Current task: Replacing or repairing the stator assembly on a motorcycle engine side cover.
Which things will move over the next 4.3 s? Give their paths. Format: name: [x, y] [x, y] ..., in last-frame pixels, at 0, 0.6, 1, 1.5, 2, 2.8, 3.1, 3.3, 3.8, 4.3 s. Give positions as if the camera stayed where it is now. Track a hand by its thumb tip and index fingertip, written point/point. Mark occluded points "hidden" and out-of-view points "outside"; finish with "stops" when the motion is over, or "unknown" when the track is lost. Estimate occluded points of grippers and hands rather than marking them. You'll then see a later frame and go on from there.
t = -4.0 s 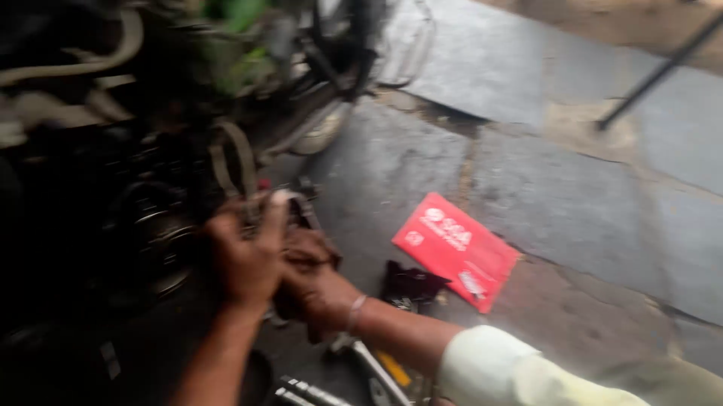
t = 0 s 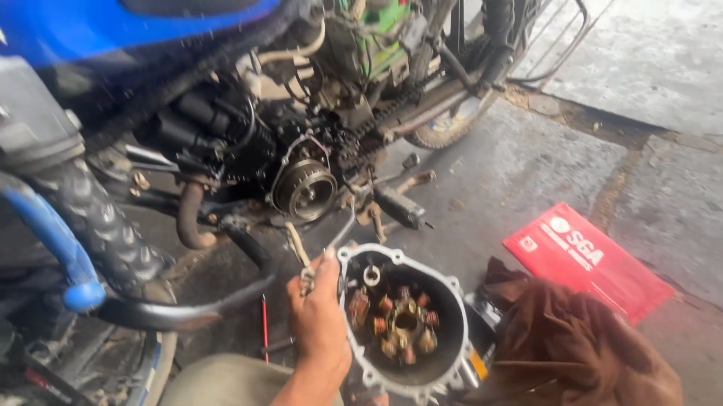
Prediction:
engine side cover with stator coils: [403, 325] [398, 322] [404, 332] [434, 361] [419, 356] [406, 322] [419, 314] [414, 310] [415, 310] [394, 290]
brown cloth rag: hidden hidden hidden [480, 326] [481, 373] outside outside stops
left hand: [325, 258]/[326, 259] [343, 263]/[346, 272] [354, 278]/[354, 289] [410, 319]/[417, 326] [373, 293]/[384, 295] [339, 263]/[347, 265] [362, 269]/[365, 273] [363, 263]/[376, 263] [317, 248]/[322, 247] [345, 232]/[347, 235]

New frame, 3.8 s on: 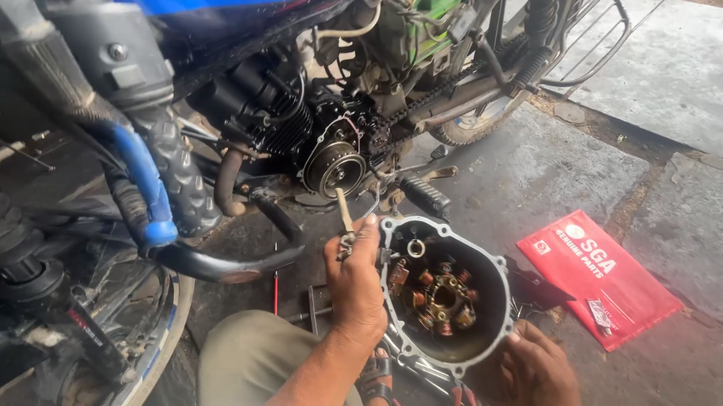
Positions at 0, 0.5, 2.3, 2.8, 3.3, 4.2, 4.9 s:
engine side cover with stator coils: [443, 295] [430, 271] [425, 183] [417, 166] [416, 162] [424, 162] [424, 167]
yellow scraper blade: [497, 353] [497, 353] [471, 342] [451, 302] [426, 254] [411, 203] [411, 222]
left hand: [364, 222]/[363, 224] [390, 211]/[388, 216] [408, 145]/[394, 149] [381, 115]/[389, 137] [386, 114]/[393, 140] [385, 117]/[396, 143] [390, 122]/[388, 132]
right hand: [517, 342]/[501, 334] [472, 384]/[475, 377] [483, 374]/[486, 369] unknown

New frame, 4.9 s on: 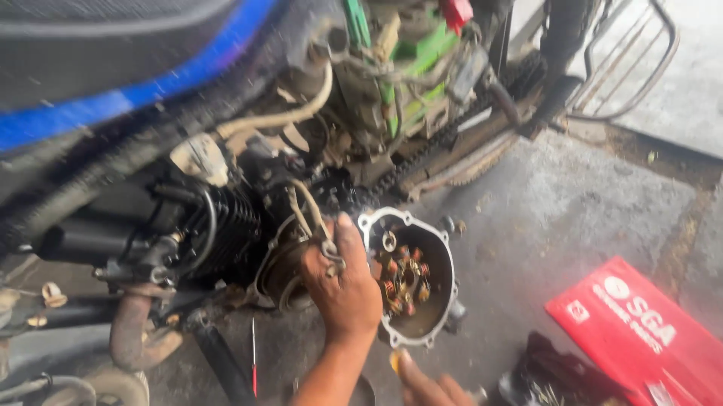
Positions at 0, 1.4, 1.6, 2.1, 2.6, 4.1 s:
yellow scraper blade: [396, 363] [412, 342] [413, 342] [407, 338] [407, 343] [398, 340]
left hand: [349, 219]/[350, 222] [349, 214]/[366, 236] [349, 219]/[364, 235] [349, 219]/[355, 217] [353, 224]/[351, 206] [356, 227]/[363, 230]
right hand: [411, 375]/[410, 343] [430, 373]/[411, 344] [430, 372]/[412, 344] [433, 362]/[417, 334] [425, 358]/[407, 338] [419, 370]/[403, 343]

